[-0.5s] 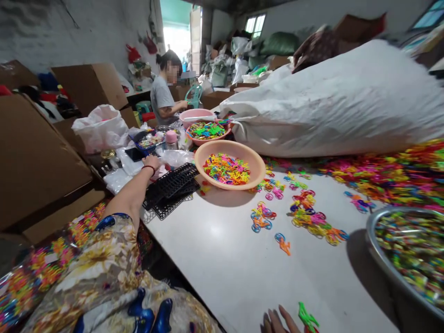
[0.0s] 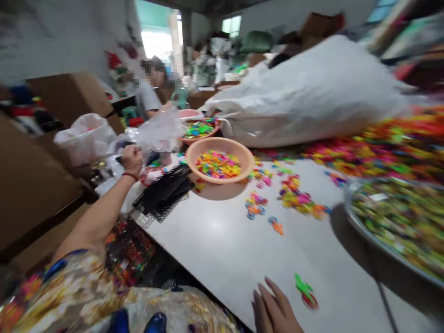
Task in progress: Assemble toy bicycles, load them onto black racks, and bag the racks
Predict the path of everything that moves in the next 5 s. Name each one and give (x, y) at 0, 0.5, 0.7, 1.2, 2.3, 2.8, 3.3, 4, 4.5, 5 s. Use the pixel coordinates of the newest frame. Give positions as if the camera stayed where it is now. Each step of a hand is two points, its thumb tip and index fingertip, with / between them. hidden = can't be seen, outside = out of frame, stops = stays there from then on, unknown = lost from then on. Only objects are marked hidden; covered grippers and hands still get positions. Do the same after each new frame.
crumpled clear plastic bag: (158, 131) (274, 271) outside outside outside stops
steel bowl of candy sticks: (402, 224) (402, 224) (402, 224) (402, 224) (402, 224) (402, 224) (421, 229) (360, 227) (379, 237) (400, 248)
left hand: (133, 150)/(135, 154) (239, 256)/(269, 267) (312, 285)/(377, 305) (289, 302)/(306, 304) (236, 187)/(238, 182) (267, 221)/(263, 206) (276, 219)/(274, 212) (341, 231)/(338, 231) (252, 250)/(252, 246) (189, 235)/(188, 221)
right hand: (253, 296)/(247, 285) outside/(322, 300) outside outside (280, 254)/(272, 240) (315, 217)/(305, 211) outside outside unknown

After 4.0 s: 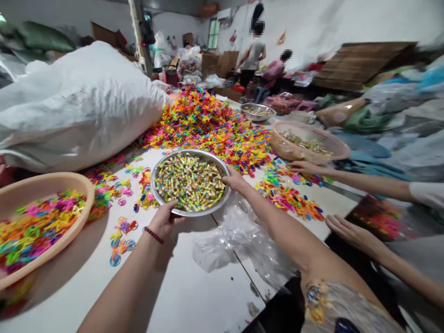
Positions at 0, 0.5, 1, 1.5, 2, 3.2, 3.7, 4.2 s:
left hand: (179, 200)/(179, 200) (119, 315)/(125, 301) outside outside outside (119, 210)/(114, 204) (122, 214)/(116, 209) (122, 218)/(119, 210)

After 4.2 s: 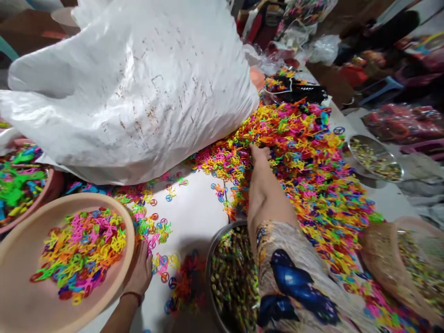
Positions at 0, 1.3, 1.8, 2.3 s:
heap of colorful toy bicycles: (260, 148) (241, 168) (220, 180) (205, 186)
right hand: (252, 143)/(267, 149) (244, 153)/(244, 161) (238, 161)/(241, 162) (235, 164)/(249, 159)

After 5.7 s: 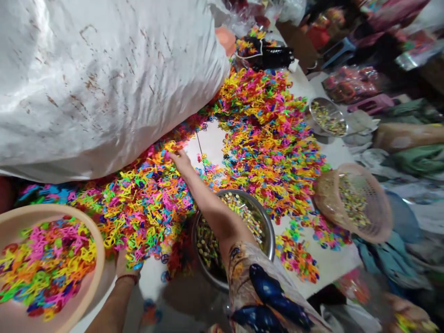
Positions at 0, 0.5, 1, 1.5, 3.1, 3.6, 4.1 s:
orange toy bicycle with blue wheels: (151, 313) (151, 313) (151, 316) (151, 319) (130, 306) (126, 297) (121, 307)
right hand: (169, 153)/(170, 153) (137, 206)/(137, 198) outside/(132, 325) (166, 277)/(177, 256) (221, 304)/(222, 288) (220, 255)/(222, 237) (226, 251)/(229, 240)

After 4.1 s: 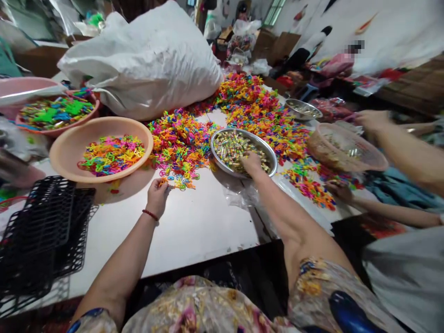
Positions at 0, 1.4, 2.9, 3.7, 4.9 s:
orange toy bicycle with blue wheels: (163, 182) (173, 200) (204, 259) (201, 255) (211, 205)
striped candy stick: hidden (206, 201) (220, 269) (205, 254) (215, 215)
left hand: (169, 182)/(165, 181) (172, 184)/(171, 192) (200, 245)/(196, 245) (201, 239)/(195, 244) (182, 190)/(183, 188)
right hand: (239, 156)/(241, 154) (205, 202)/(203, 199) (215, 254)/(211, 255) (208, 259)/(204, 254) (224, 227)/(220, 210)

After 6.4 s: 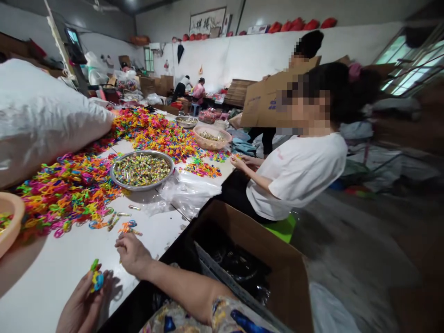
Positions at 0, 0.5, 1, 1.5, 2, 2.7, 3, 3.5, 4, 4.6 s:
yellow-green toy bicycle with blue wheels: (96, 277) (95, 283) (105, 280) (107, 281) (110, 270) (122, 253) (128, 245) (135, 236) stops
orange toy bicycle with blue wheels: hidden hidden hidden hidden hidden (97, 226) (64, 263) (48, 284) (54, 229) hidden
striped candy stick: hidden hidden (116, 268) (116, 275) (122, 270) (138, 242) (145, 230) stops
left hand: (99, 273)/(98, 270) (91, 267)/(94, 273) (93, 271)/(97, 279) (98, 271)/(100, 280) unknown
right hand: (120, 249)/(112, 249) (120, 262)/(120, 266) (102, 277)/(106, 280) (103, 282)/(107, 282) (107, 276)/(105, 279) (110, 226)/(109, 225) (104, 230)/(100, 231) (106, 271)/(101, 268) (104, 276)/(96, 276) (106, 274)/(99, 272)

